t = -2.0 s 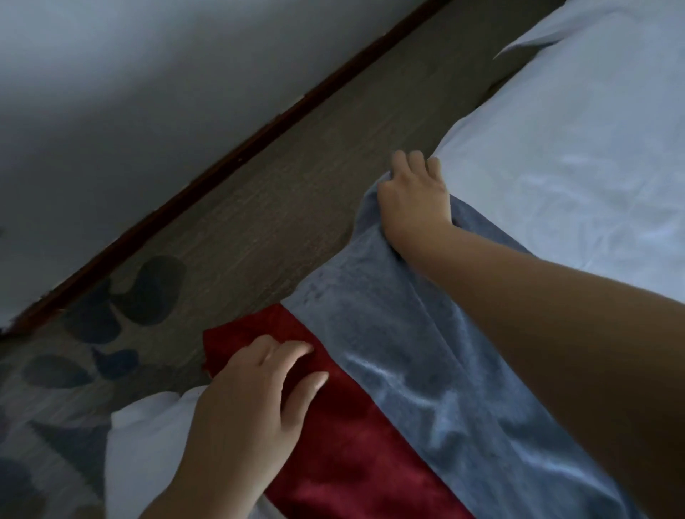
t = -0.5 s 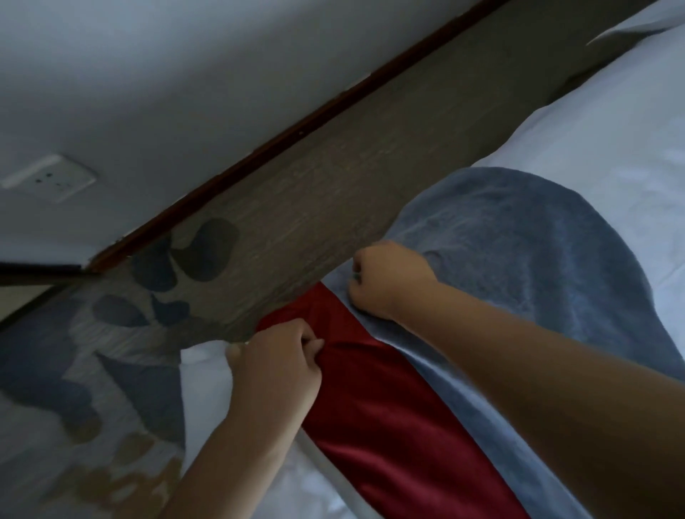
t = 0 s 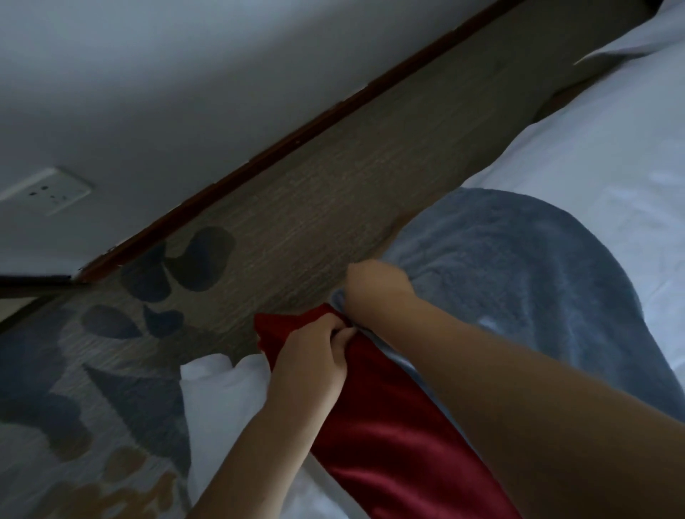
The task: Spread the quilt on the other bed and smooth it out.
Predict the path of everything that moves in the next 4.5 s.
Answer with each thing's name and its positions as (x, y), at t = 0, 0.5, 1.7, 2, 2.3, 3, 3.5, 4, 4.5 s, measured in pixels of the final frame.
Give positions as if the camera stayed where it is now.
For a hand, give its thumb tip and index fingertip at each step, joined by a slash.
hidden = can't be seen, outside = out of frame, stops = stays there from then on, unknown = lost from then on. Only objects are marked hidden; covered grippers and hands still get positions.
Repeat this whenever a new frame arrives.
blue-grey bed runner with red stripe: (492, 300) (486, 401) outside outside outside outside outside outside outside
left hand: (349, 324)/(352, 338) (440, 372)/(397, 317) outside outside outside outside outside outside outside
right hand: (351, 303)/(359, 285) (383, 261)/(400, 259) outside outside outside outside outside outside outside

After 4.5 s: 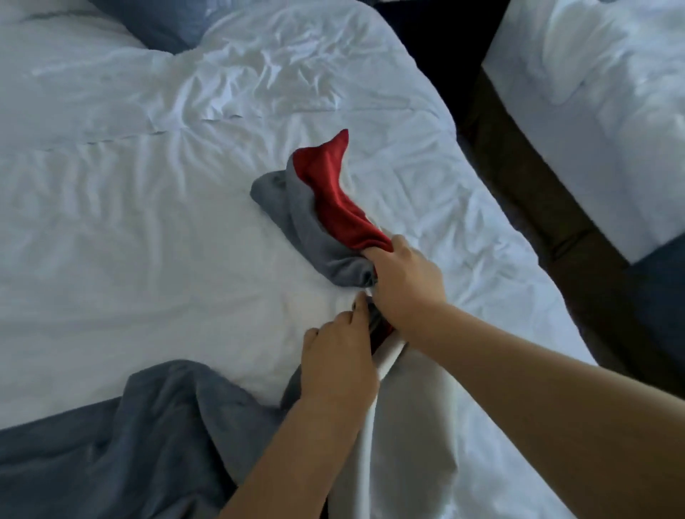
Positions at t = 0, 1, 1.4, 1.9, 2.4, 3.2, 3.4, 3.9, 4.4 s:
blue-grey bed runner with red stripe: (203, 439) (321, 452) (285, 503) (223, 516) (194, 443) (116, 470) outside outside outside
left hand: (372, 340)/(361, 279) (562, 472)/(525, 398) (281, 409)/(277, 386) (132, 414)/(147, 409) (126, 346)/(136, 336) outside outside outside outside
right hand: (374, 282)/(367, 261) (580, 401)/(595, 345) (293, 380)/(292, 374) (251, 365)/(253, 399) (230, 295)/(232, 308) outside outside outside outside

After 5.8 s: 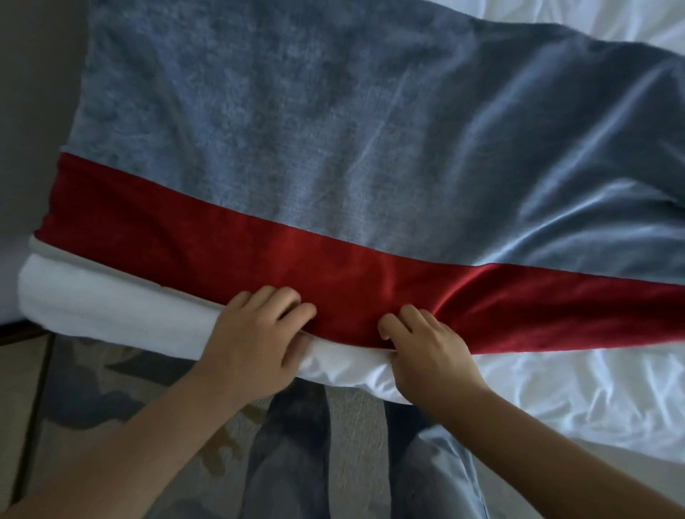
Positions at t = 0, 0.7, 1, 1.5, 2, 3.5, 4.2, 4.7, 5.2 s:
blue-grey bed runner with red stripe: (407, 182) (491, 177) (512, 177) (525, 201) (448, 200) (639, 227) (640, 229) (635, 229) (625, 254)
left hand: (299, 339)/(306, 315) (498, 347)/(512, 338) (526, 363)/(530, 355) (557, 376)/(563, 371) (573, 373)/(570, 369) (644, 359)/(653, 347) (654, 332)/(656, 310) (658, 328)/(655, 312) (659, 397)/(661, 406)
right hand: (406, 364)/(389, 340) (564, 342)/(550, 334) (593, 364)/(580, 351) (597, 380)/(585, 368) (575, 377)/(564, 350) outside outside outside outside

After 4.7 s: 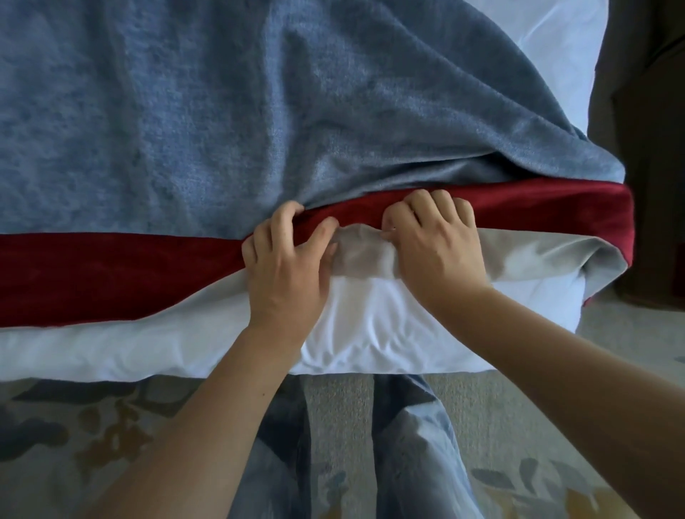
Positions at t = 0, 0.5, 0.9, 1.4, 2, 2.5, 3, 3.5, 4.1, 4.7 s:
blue-grey bed runner with red stripe: (225, 139) (225, 170) (224, 162) (207, 153) (245, 90) (227, 122) (195, 138) (185, 131) (197, 28) (206, 88)
left hand: (326, 242)/(326, 225) (326, 316)/(332, 325) (349, 350)/(344, 356) (400, 188)/(414, 168) outside/(418, 36) (410, 138)/(409, 120) (402, 130)/(380, 137) (390, 141)/(386, 137) (361, 24)/outside outside
right hand: (413, 225)/(404, 228) (423, 351)/(410, 346) (419, 400)/(413, 373) (422, 235)/(396, 227) (499, 47)/(486, 36) (429, 144)/(441, 145) (422, 173)/(423, 162) (405, 167)/(386, 141) outside outside

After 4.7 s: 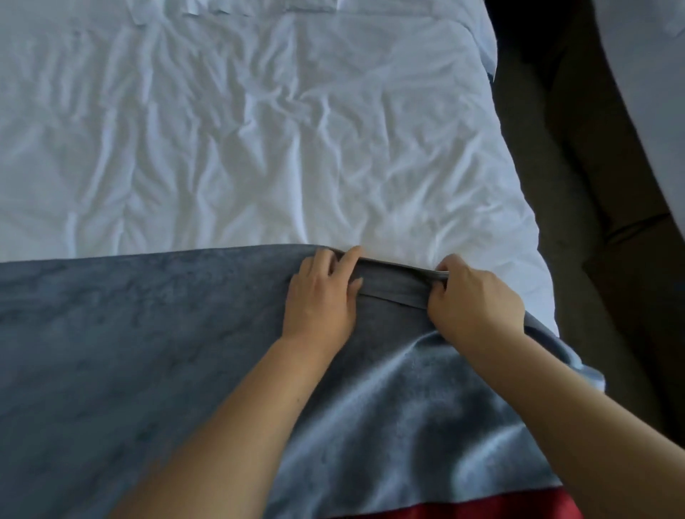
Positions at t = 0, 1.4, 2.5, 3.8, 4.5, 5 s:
blue-grey bed runner with red stripe: (182, 396) (337, 381) (390, 409) (327, 380) (404, 418) (393, 422)
left hand: (355, 280)/(353, 248) (536, 395)/(506, 362) (615, 401)/(570, 404) (509, 349)/(490, 301) outside outside
right hand: (446, 281)/(445, 279) (554, 412)/(547, 372) (644, 396)/(599, 436) (534, 332)/(549, 297) outside outside

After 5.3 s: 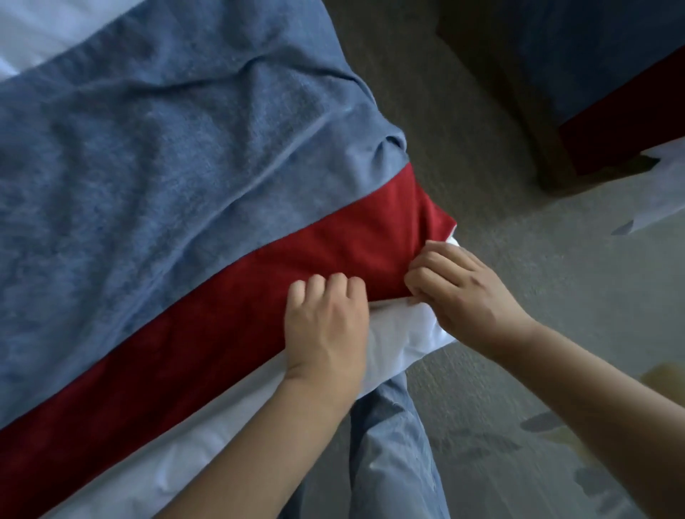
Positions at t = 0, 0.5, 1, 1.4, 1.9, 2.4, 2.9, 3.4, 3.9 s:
blue-grey bed runner with red stripe: (161, 214) (182, 247) (206, 228) (261, 176) (281, 175) (294, 170) (277, 158) (103, 216) outside
left hand: (341, 312)/(351, 310) (369, 378)/(383, 370) (465, 230)/(464, 214) (474, 210)/(447, 215) (463, 202)/(431, 210) (344, 71)/(337, 78) (336, 85)/(333, 84) (299, 124)/(300, 89) outside
right hand: (419, 273)/(415, 283) (439, 337)/(430, 331) (463, 246)/(460, 249) (453, 227)/(468, 222) (467, 259)/(453, 253) (376, 117)/(366, 101) (324, 118)/(339, 100) (331, 113)/(352, 82) outside

